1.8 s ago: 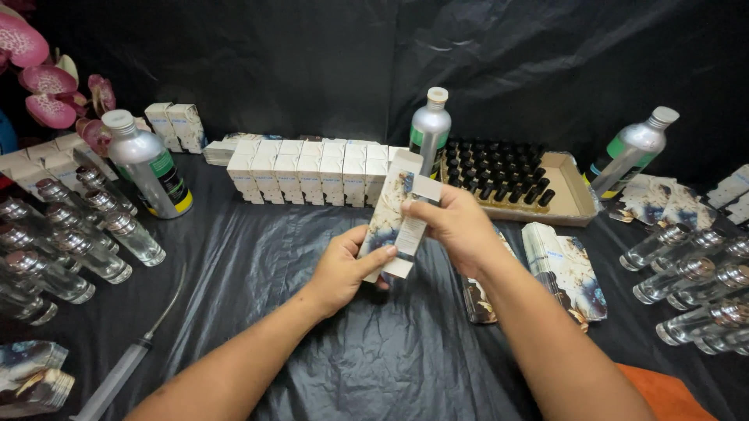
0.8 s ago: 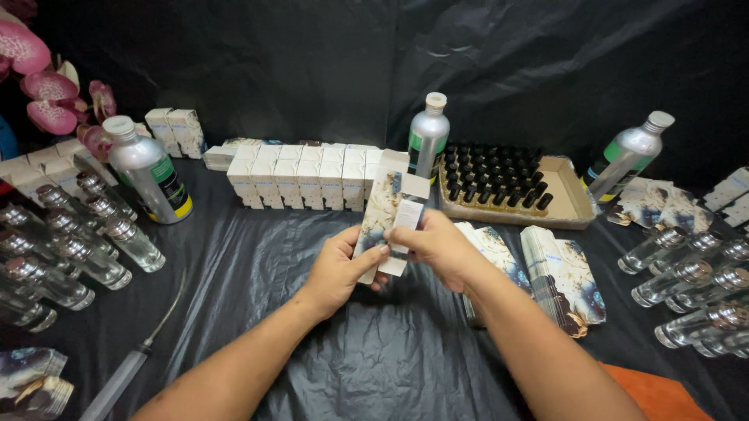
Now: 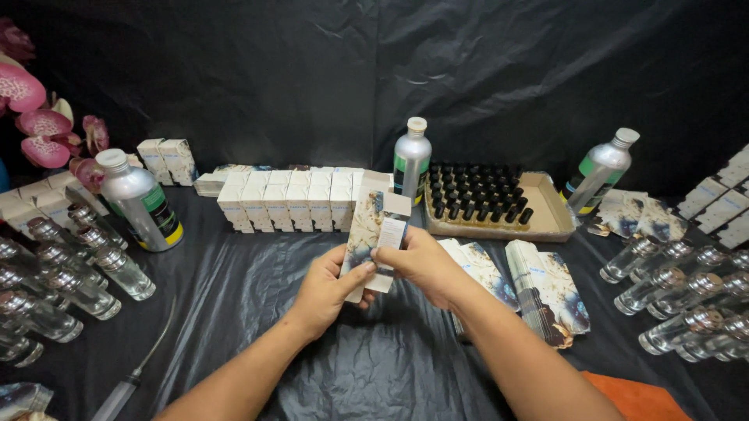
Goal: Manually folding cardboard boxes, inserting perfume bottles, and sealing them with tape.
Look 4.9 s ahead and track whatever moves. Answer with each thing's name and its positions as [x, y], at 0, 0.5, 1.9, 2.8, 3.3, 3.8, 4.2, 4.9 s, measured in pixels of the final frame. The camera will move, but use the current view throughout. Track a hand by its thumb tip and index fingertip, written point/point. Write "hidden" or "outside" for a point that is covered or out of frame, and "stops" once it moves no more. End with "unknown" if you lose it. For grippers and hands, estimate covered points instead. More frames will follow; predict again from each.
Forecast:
printed cardboard perfume box: [377, 237] [384, 246] [362, 228] [358, 250] [359, 246] [358, 245] [354, 253] [357, 252]
left hand: [378, 262]/[375, 262] [386, 273]/[383, 274] [339, 237]/[331, 234] [361, 254]/[351, 249] [364, 258]/[360, 251] [365, 259]/[359, 253] [348, 244]/[340, 242] [365, 263]/[359, 257]
right hand: [367, 257]/[365, 245] [390, 228]/[390, 224] [385, 235]/[396, 213] [368, 274]/[373, 270] [370, 271]/[376, 266] [367, 273]/[372, 268] [361, 281]/[366, 275] [365, 277]/[372, 274]

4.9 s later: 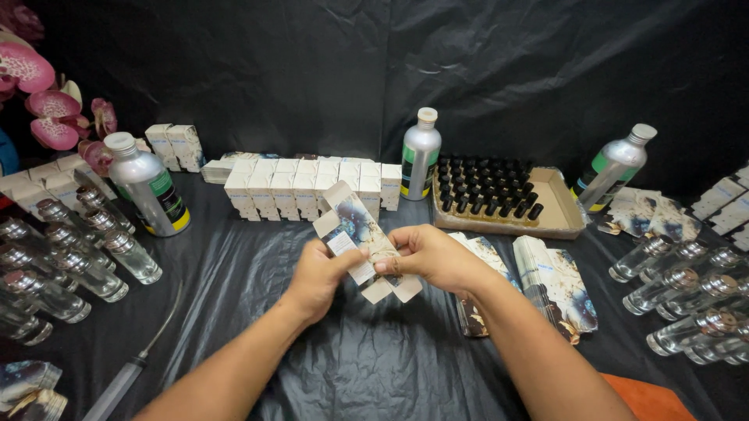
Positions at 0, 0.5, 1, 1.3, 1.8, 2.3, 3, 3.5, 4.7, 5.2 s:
printed cardboard perfume box: [364, 242] [373, 225] [373, 246] [378, 255] [384, 272] [396, 289] stops
left hand: [372, 253]/[366, 247] [348, 223]/[343, 218] [364, 240]/[352, 228] [375, 256]/[358, 220] [382, 269]/[382, 235] [393, 279]/[394, 248] stops
right hand: [372, 268]/[379, 265] [381, 247]/[379, 243] [389, 236]/[380, 227] [384, 239]/[387, 204] [396, 253]/[392, 224] [387, 232]/[390, 221] stops

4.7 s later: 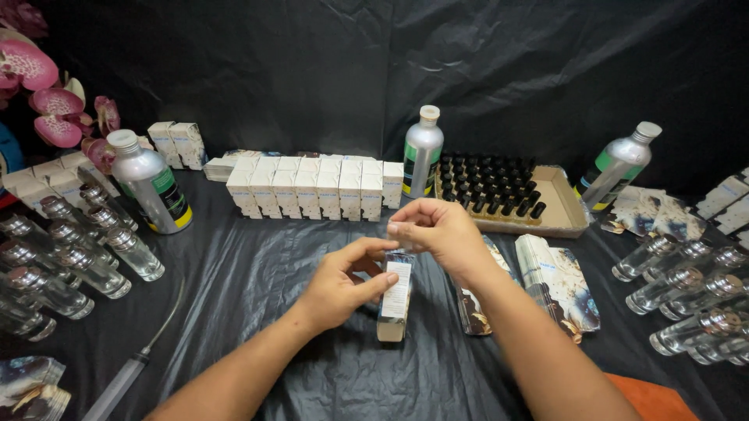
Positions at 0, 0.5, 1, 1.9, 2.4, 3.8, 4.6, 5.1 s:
printed cardboard perfume box: [394, 288] [393, 290] [388, 286] [383, 283] [380, 286] [390, 262] [395, 274] [395, 276]
left hand: [394, 278]/[395, 247] [392, 277]/[393, 246] [388, 273]/[389, 242] [381, 261]/[379, 235] [375, 258]/[371, 229] [397, 287]/[389, 225] [399, 293]/[397, 241] [398, 295]/[398, 244]
right hand: [388, 232]/[390, 221] [388, 232]/[390, 221] [393, 226]/[390, 218] [393, 232]/[386, 228] [389, 239]/[382, 236] [391, 252]/[390, 237] [387, 225]/[392, 215] [389, 226]/[391, 218]

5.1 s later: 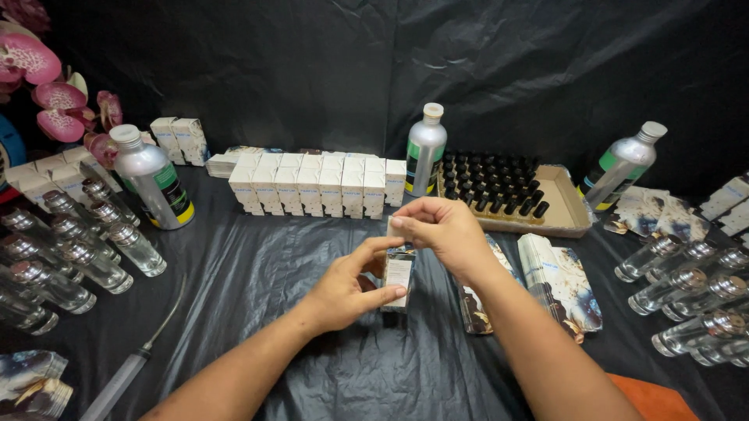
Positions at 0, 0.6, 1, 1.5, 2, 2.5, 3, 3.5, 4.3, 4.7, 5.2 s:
printed cardboard perfume box: [397, 274] [398, 276] [397, 275] [396, 275] [396, 275] [397, 275] [395, 273] [388, 264] [378, 254] [344, 251] [343, 255]
left hand: [400, 293]/[400, 242] [401, 293]/[401, 241] [404, 294]/[403, 242] [402, 293]/[402, 241] [401, 293]/[401, 241] [401, 292]/[401, 240] [400, 291]/[400, 240] [398, 291]/[391, 224] [381, 274]/[359, 209] [348, 268]/[323, 214] [346, 272]/[324, 218]
right hand: [391, 224]/[393, 216] [393, 225]/[395, 217] [395, 225]/[396, 217] [398, 222]/[394, 213] [393, 224]/[393, 216] [396, 221]/[395, 214] [403, 219]/[395, 210] [379, 255]/[378, 207] [412, 205]/[416, 172] [461, 144]/[464, 131] [490, 138]/[488, 123]

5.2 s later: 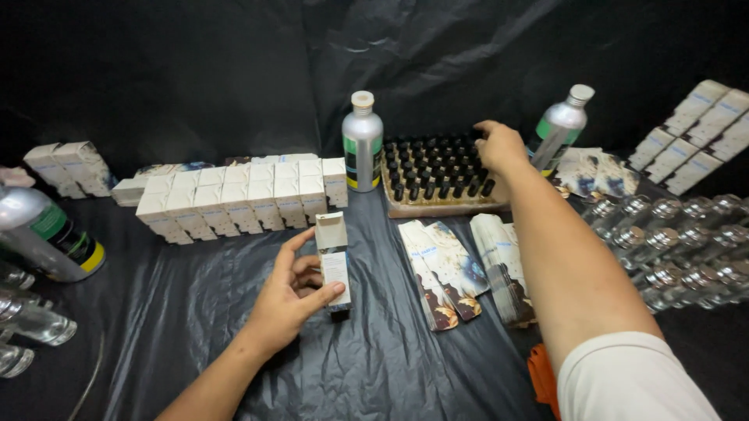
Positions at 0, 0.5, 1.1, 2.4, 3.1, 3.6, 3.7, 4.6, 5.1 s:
printed cardboard perfume box: [335, 267] [357, 256] [361, 262] [359, 262] [359, 266] [359, 266] [359, 265] [358, 238] [383, 221]
small perfume bottle with black cap: [481, 140] [477, 107] [360, 230] hidden hidden hidden hidden hidden hidden
left hand: [339, 284]/[315, 230] [360, 277]/[348, 236] [365, 281]/[353, 234] [366, 276]/[358, 230] [365, 275]/[348, 229] [361, 269]/[347, 229] [360, 270]/[344, 230] [321, 233]/[336, 227] [330, 237]/[336, 233]
right hand: [478, 141]/[476, 126] [488, 97]/[490, 79] [364, 220]/[362, 200] [370, 234]/[366, 211] [369, 237]/[363, 228] [371, 245]/[366, 231] [369, 251]/[364, 232] [356, 256]/[365, 208] [375, 241]/[398, 195]

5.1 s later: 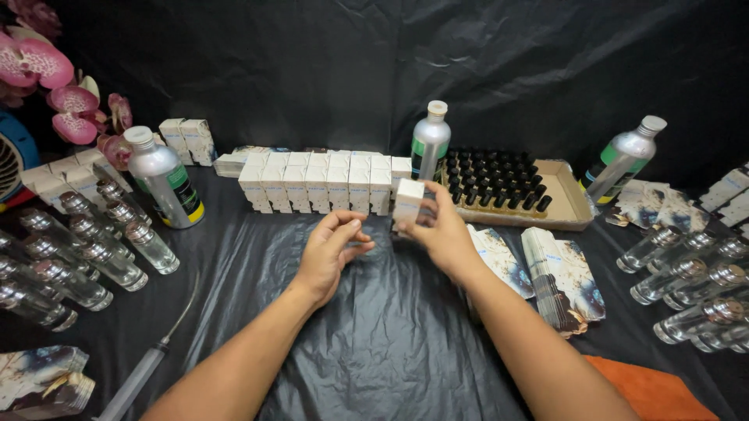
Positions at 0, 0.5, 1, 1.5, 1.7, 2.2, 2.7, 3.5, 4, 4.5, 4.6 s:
printed cardboard perfume box: [407, 207] [406, 201] [404, 193] stops
right hand: [400, 226]/[422, 183] [402, 216]/[414, 185] [399, 213]/[407, 192] [396, 212]/[407, 197] [395, 212]/[406, 197] [396, 212]/[407, 197] [395, 211]/[408, 196] [394, 211]/[406, 197] [399, 213]/[408, 194] [413, 210]/[406, 190] [413, 211]/[403, 191]

